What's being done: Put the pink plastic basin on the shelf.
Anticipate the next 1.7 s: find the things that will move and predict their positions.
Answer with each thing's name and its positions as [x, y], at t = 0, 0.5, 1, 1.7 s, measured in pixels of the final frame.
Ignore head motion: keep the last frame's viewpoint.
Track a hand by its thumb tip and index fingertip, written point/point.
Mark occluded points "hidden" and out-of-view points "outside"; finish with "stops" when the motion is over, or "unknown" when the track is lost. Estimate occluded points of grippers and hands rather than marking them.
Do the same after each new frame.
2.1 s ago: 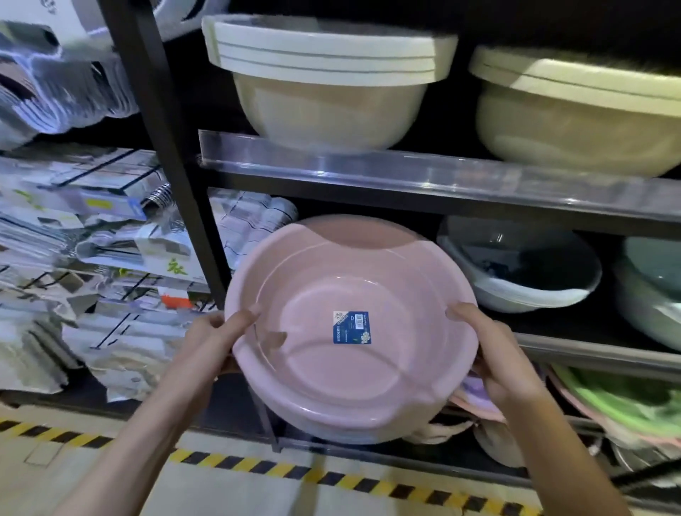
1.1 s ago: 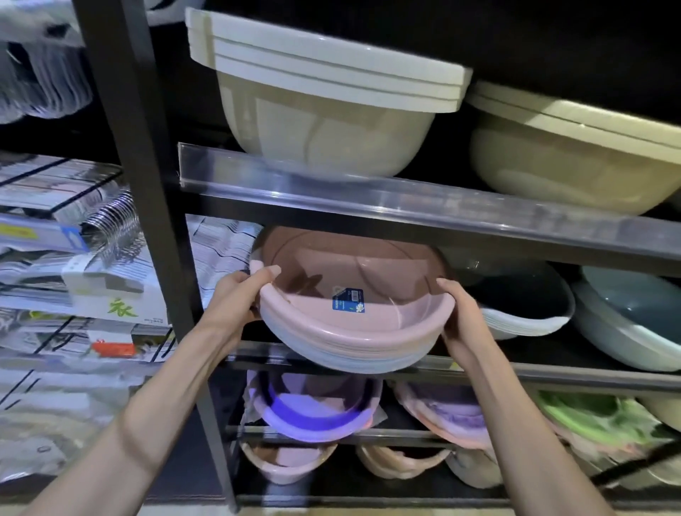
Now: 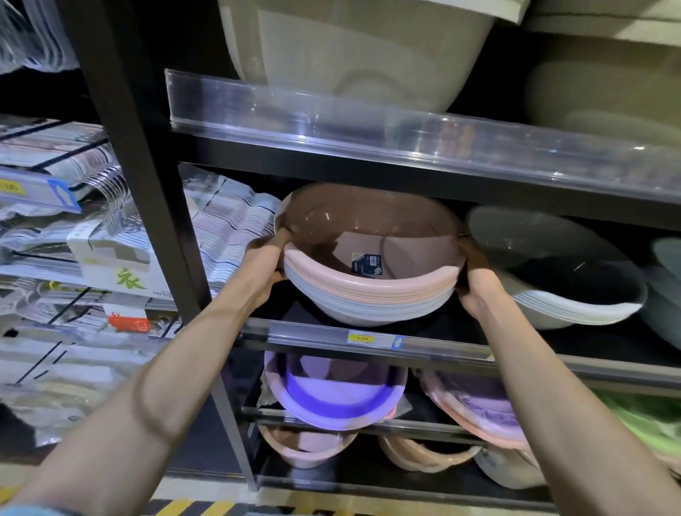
left hand: [295, 235]/[300, 243] [298, 234]/[300, 242] [320, 279]/[288, 248] [328, 259]/[300, 233]
right hand: [453, 238]/[443, 244] [455, 251]/[446, 254] [432, 283]/[446, 270] [427, 266]/[429, 264]

